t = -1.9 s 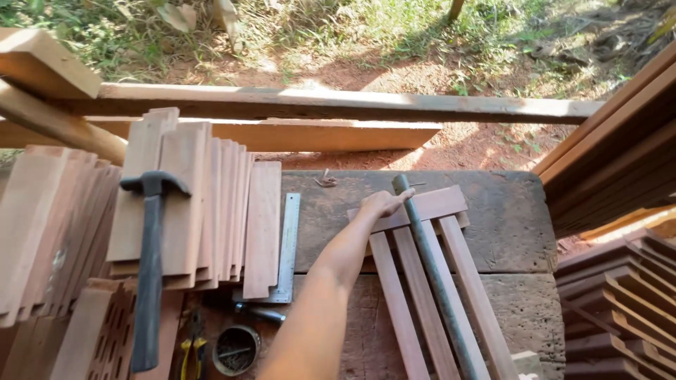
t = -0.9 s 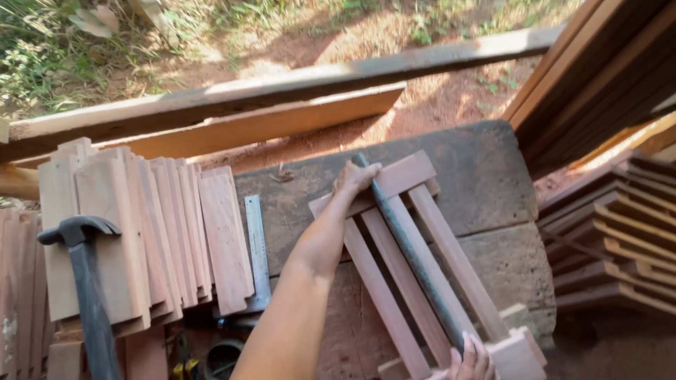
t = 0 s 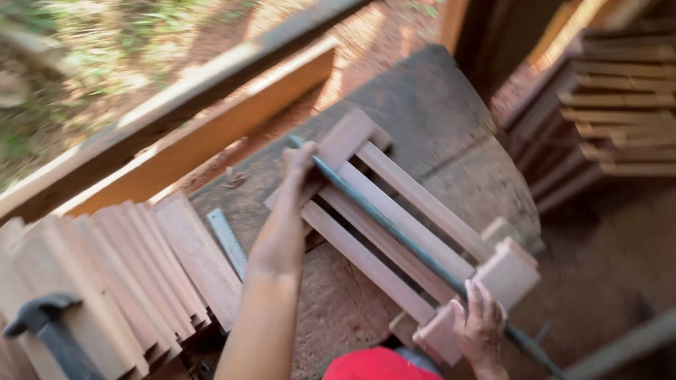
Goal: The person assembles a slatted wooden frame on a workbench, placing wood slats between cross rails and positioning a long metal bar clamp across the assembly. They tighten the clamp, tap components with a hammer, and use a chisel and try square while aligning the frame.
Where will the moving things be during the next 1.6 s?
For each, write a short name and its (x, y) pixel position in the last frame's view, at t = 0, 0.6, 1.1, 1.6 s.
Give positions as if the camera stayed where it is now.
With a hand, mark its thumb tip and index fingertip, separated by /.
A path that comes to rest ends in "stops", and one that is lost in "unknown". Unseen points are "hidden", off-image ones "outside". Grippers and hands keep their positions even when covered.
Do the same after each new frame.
long metal bar clamp: (419, 254) (413, 273) (438, 282) (434, 275)
left hand: (316, 146)/(311, 156) (316, 154)/(320, 150) (327, 156)/(322, 163) (333, 156)/(329, 163)
right hand: (459, 308)/(473, 288) outside outside outside

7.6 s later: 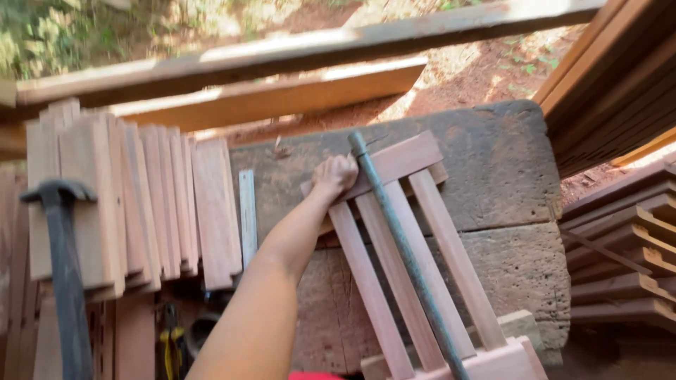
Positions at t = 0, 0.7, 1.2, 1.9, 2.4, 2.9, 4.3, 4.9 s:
black-handled chisel: hidden (200, 295) (216, 296) (255, 339) (466, 314) (417, 236) (482, 248) (349, 291)
left hand: (350, 155)/(343, 170) (332, 289)/(334, 286) (268, 291)/(272, 281) (297, 361)/(302, 356) (362, 266)/(367, 258) (376, 161)/(343, 152) (350, 148)/(350, 143) (307, 311)/(308, 301)

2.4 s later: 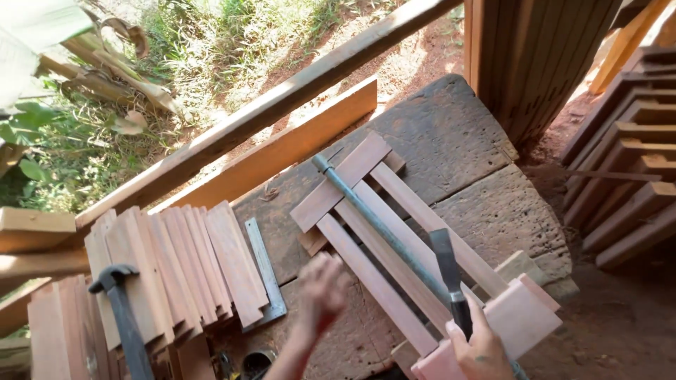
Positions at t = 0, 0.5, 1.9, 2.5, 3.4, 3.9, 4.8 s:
black-handled chisel: (454, 287) (388, 232) (437, 221) (353, 302) (340, 305) (340, 317) (342, 316)
dark claw hammer: (129, 332) (129, 332) (129, 332) (129, 332) (129, 332) (129, 332) (120, 345)
left hand: (342, 273)/(343, 264) (342, 181)/(317, 184) (307, 179)/(314, 175) (324, 335)/(325, 325) (324, 337)/(321, 326) (338, 327)/(341, 328) outside/(188, 375)
right hand: (455, 330)/(464, 294) (403, 261)/(403, 234) (446, 270)/(446, 249) (372, 334)/(370, 313) (377, 351)/(374, 320) outside outside/(493, 370)

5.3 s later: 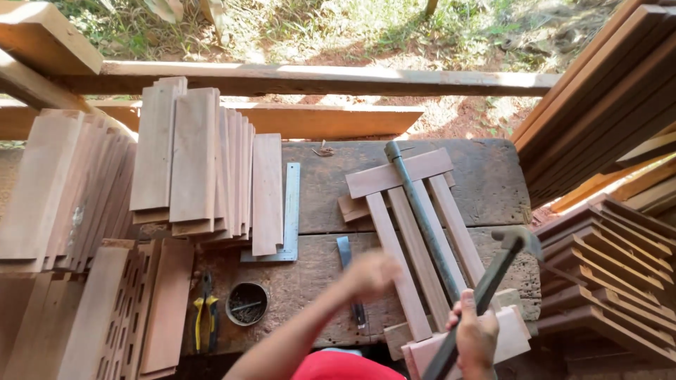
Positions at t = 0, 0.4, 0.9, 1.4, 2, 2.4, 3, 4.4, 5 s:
dark claw hammer: (477, 301) (463, 257) (422, 212) (423, 209) (435, 191) (425, 203) (413, 195) (442, 242) (441, 253)
left hand: (399, 265)/(391, 276) (395, 164)/(379, 185) (396, 160)/(376, 184) (392, 161)/(373, 183) (375, 167)/(367, 193) (397, 169)/(379, 190) (407, 185)/(382, 191) (397, 182)/(375, 194) (399, 180)/(376, 192)
right hand: (470, 293)/(461, 298) (450, 272)/(448, 271) (419, 218)/(424, 218) (417, 216)/(422, 216) (430, 202)/(434, 195) (422, 213)/(423, 213) (409, 202)/(414, 201) (438, 247)/(443, 248) (439, 260)/(449, 251)

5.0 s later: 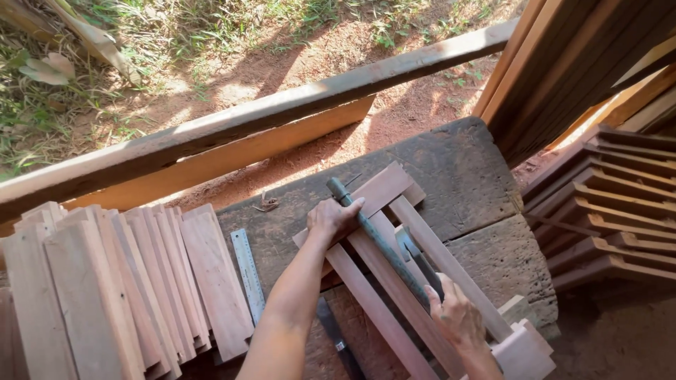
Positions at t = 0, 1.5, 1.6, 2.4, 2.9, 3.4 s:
long metal bar clamp: (424, 298) (424, 298) (424, 298) (424, 298) (424, 298) (446, 303)
dark claw hammer: (431, 280) outside outside (289, 359) outside outside
left hand: (361, 203)/(340, 219) outside outside (300, 372)/(288, 359) outside outside
right hand: (431, 291)/(440, 275) outside outside unknown

